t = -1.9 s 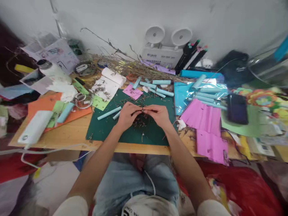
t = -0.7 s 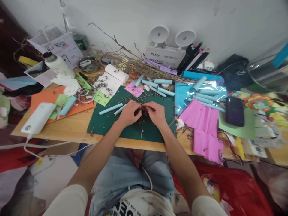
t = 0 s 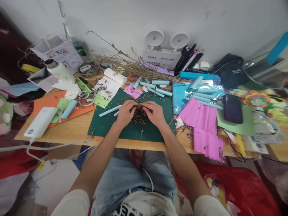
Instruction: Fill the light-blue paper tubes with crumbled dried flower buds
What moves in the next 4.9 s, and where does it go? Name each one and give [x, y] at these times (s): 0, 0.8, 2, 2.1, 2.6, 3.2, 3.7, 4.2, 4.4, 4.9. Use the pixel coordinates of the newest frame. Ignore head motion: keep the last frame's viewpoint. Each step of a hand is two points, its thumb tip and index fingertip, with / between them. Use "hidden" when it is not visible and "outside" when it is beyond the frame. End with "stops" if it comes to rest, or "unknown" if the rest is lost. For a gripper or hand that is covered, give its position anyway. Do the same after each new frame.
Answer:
left hand: [135, 107]/[138, 105] [141, 111]/[143, 107] [137, 107]/[140, 106] [136, 107]/[140, 105] [136, 108]/[142, 103] [140, 109]/[142, 103] [140, 110]/[142, 108] [140, 110]/[141, 108] [139, 109]/[141, 107] [137, 106]/[138, 105]

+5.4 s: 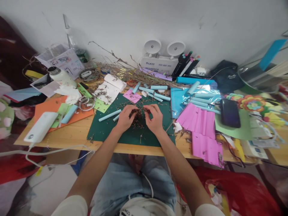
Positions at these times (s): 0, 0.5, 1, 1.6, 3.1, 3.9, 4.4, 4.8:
right hand: [147, 111]/[143, 107] [148, 110]/[145, 109] [142, 114]/[139, 107] [146, 112]/[144, 110] [148, 112]/[143, 108] [150, 110]/[145, 107] [146, 110]/[143, 111] [143, 112]/[141, 107]

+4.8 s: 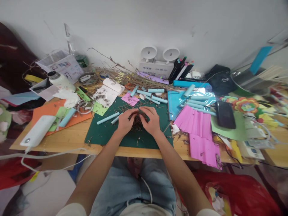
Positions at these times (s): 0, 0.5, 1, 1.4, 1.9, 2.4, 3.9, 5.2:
left hand: [136, 114]/[138, 111] [130, 114]/[132, 113] [130, 115]/[129, 114] [137, 115]/[137, 110] [135, 114]/[134, 113] [134, 111]/[133, 112] [139, 114]/[138, 111] [135, 111]/[135, 108]

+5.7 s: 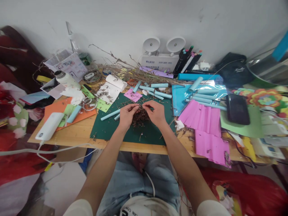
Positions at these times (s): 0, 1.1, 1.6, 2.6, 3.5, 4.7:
left hand: [140, 107]/[139, 105] [137, 108]/[138, 102] [137, 107]/[139, 106] [135, 113]/[138, 110] [138, 109]/[139, 105] [141, 106]/[138, 108]
right hand: [144, 106]/[142, 107] [143, 108]/[139, 104] [144, 105]/[143, 106] [141, 112]/[143, 113] [141, 109]/[139, 105] [144, 107]/[143, 109]

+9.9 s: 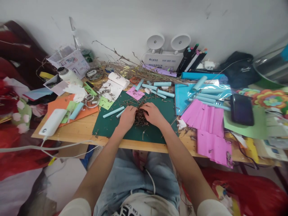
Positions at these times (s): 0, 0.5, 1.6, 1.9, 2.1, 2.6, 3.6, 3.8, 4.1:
pile of dried flower buds: [141, 116] [143, 115] [142, 113] [143, 111] stops
left hand: [136, 111]/[139, 112] [135, 110]/[140, 108] [137, 118]/[138, 113] [146, 128]/[144, 128] [142, 125]/[142, 127] [140, 119]/[141, 120] [148, 174]/[149, 177] [154, 180]/[155, 177] [148, 129]/[150, 124]
right hand: [144, 111]/[138, 109] [150, 105]/[143, 101] [154, 110]/[146, 106] [155, 110]/[148, 104] [157, 110]/[150, 104] [143, 118]/[139, 118] [156, 109]/[149, 104] [153, 111]/[148, 104] [150, 108]/[149, 104]

